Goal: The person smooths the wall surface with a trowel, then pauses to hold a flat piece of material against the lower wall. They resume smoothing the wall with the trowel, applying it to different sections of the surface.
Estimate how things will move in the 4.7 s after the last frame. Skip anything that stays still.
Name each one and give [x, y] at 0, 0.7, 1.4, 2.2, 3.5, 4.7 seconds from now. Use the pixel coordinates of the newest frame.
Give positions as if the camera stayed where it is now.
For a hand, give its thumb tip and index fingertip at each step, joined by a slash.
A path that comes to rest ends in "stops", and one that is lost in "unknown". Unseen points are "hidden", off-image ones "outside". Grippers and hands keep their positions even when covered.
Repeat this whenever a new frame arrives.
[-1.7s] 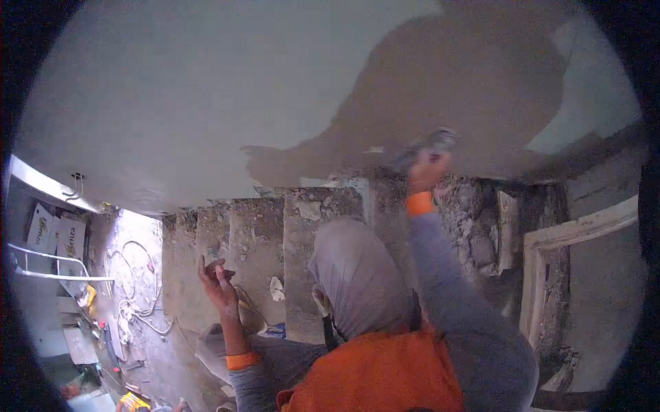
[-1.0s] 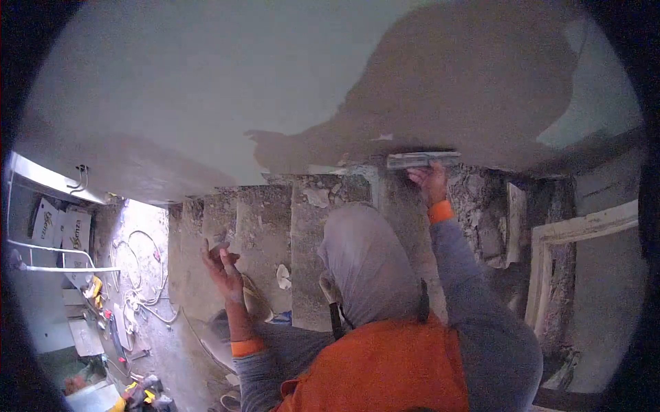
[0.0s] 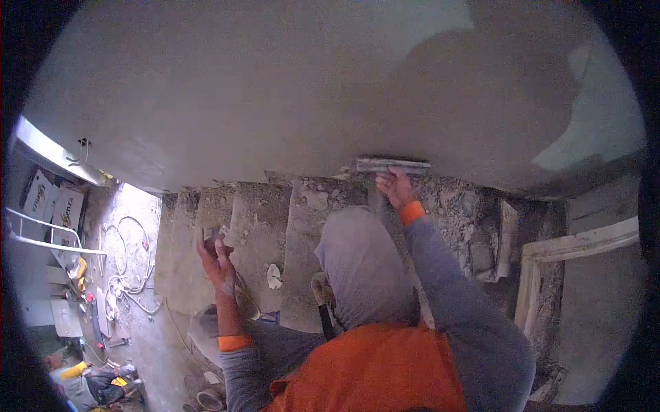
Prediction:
rectangular steel plastering trowel: [393, 166] [411, 172] [428, 178] [454, 174] [491, 200] [476, 184]
left hand: [217, 241]/[201, 230] [222, 239]/[207, 229] [228, 239]/[212, 228] [231, 240]/[216, 228] [237, 250]/[221, 239] [238, 254]/[222, 243]
right hand: [397, 166]/[389, 168] [412, 173]/[406, 175] [432, 178]/[426, 180] [458, 173]/[453, 173] [496, 203]/[493, 198] [472, 182]/[476, 180]

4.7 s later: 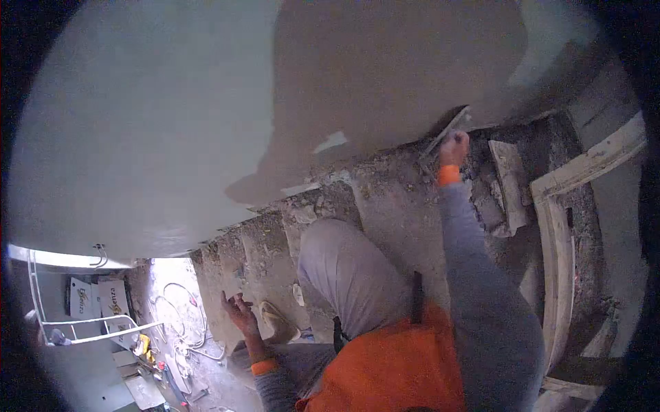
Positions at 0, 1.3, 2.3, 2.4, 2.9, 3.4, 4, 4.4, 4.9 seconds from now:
rectangular steel plastering trowel: [445, 137] [488, 94] [329, 67] [253, 135] outside outside [255, 150] hidden [89, 54]
left hand: [236, 297]/[223, 292] [234, 291]/[222, 284] [233, 288]/[220, 282] [232, 289]/[219, 283] [230, 286]/[217, 279] [227, 287]/[213, 280] [230, 288]/[214, 283] [228, 287]/[213, 282] [225, 291]/[209, 286]
right hand: [440, 138]/[444, 133] [488, 99]/[492, 96] [336, 94]/[345, 73] [284, 147]/[277, 125] outside [342, 10]/outside [267, 153]/[259, 145] unknown

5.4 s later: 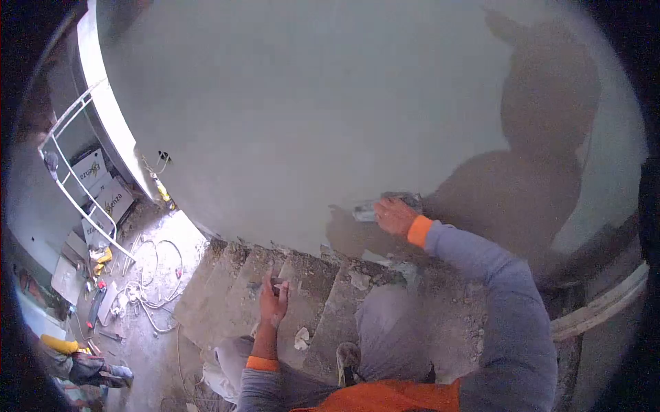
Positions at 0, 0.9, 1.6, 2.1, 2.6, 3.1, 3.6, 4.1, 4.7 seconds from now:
rectangular steel plastering trowel: [386, 208] [372, 196] [366, 217] outside [353, 173] [269, 43] [341, 245] [304, 292] [279, 296]
left hand: [285, 286]/[271, 272] [281, 281]/[267, 267] [276, 278]/[259, 264] [284, 276]/[269, 262] [272, 279]/[256, 265] [283, 273]/[268, 259] [268, 280]/[253, 267] [293, 294]/[294, 280] [287, 299]/[294, 290]
right hand: [380, 211]/[380, 206] [377, 200]/[376, 193] [362, 224]/[359, 218] outside [359, 177]/[359, 172] [286, 52]/[291, 43] [351, 245]/[345, 235] [314, 286]/[299, 284] [273, 305]/[262, 295]

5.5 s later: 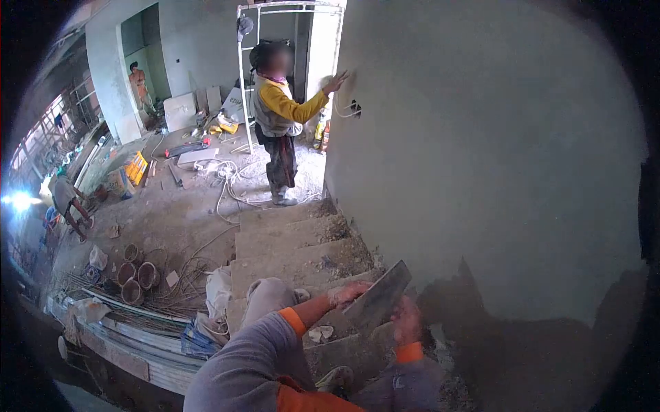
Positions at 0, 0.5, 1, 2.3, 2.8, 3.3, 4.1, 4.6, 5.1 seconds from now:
rectangular steel plastering trowel: [378, 296] [379, 300] [379, 305] [384, 299] [381, 289] [379, 283] [343, 242] [354, 252] [373, 295]
left hand: [372, 290]/[382, 290] [376, 294]/[388, 290] [376, 297]/[389, 293] [377, 289]/[386, 282] [375, 283]/[384, 273] [374, 280]/[378, 269] [331, 242]/[334, 240] [346, 250]/[353, 245] [373, 280]/[378, 280]
right hand: [408, 300]/[403, 298] [403, 299]/[401, 298] [405, 300]/[404, 297] [395, 302]/[395, 305] [382, 308]/[384, 311] [378, 312]/[378, 314] [383, 327]/[389, 313] [382, 308]/[387, 295] [394, 302]/[410, 283]

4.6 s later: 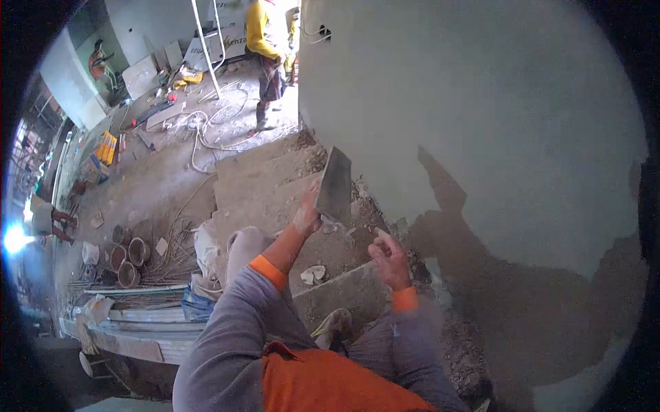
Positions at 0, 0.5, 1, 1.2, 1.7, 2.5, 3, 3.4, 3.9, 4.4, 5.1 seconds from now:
rectangular steel plastering trowel: [334, 186] [361, 234] [365, 241] [363, 242] [362, 243] [364, 244] [359, 244] [364, 237] [359, 223] [354, 213] [351, 211]
left hand: [324, 185]/[332, 178] [359, 217]/[364, 216] [362, 227]/[367, 230] [362, 229]/[368, 231] [362, 231]/[368, 232] [363, 231]/[368, 232] [364, 230]/[366, 229] [362, 229]/[364, 226] [355, 214]/[354, 214] [351, 207]/[351, 206] [347, 201]/[348, 201]
right hand: [372, 248]/[377, 233] [385, 241]/[402, 219] [388, 243]/[410, 224] [387, 243]/[407, 226] [387, 245]/[403, 227] [385, 254]/[388, 230] [370, 263]/[370, 237] [359, 271]/[354, 250] [362, 264]/[361, 255] [361, 266]/[365, 261] [365, 267]/[369, 261]

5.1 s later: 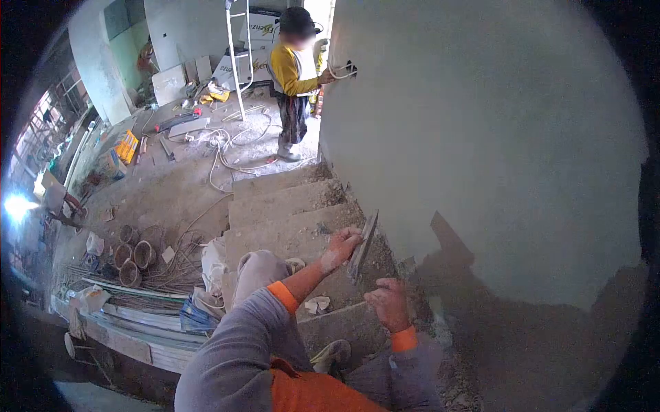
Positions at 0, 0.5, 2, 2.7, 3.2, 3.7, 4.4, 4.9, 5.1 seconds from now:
rectangular steel plastering trowel: [363, 246] [364, 246] [368, 241] [368, 240] [367, 239] [449, 170] [456, 213] [537, 106] [526, 58]
left hand: [360, 237]/[361, 236] [360, 238]/[362, 237] [363, 239]/[371, 232] [362, 243]/[366, 231] [359, 238]/[366, 232] [447, 170]/[439, 142] [455, 206]/[447, 187] [525, 109]/[540, 92] [527, 62]/[532, 42]
right hand: [371, 301]/[375, 294] [371, 296]/[377, 292] [369, 299]/[375, 290] [367, 306]/[372, 296] [368, 304]/[374, 296] [372, 305]/[380, 297] [365, 312]/[369, 303] [354, 314]/[355, 303] [361, 314]/[365, 298]

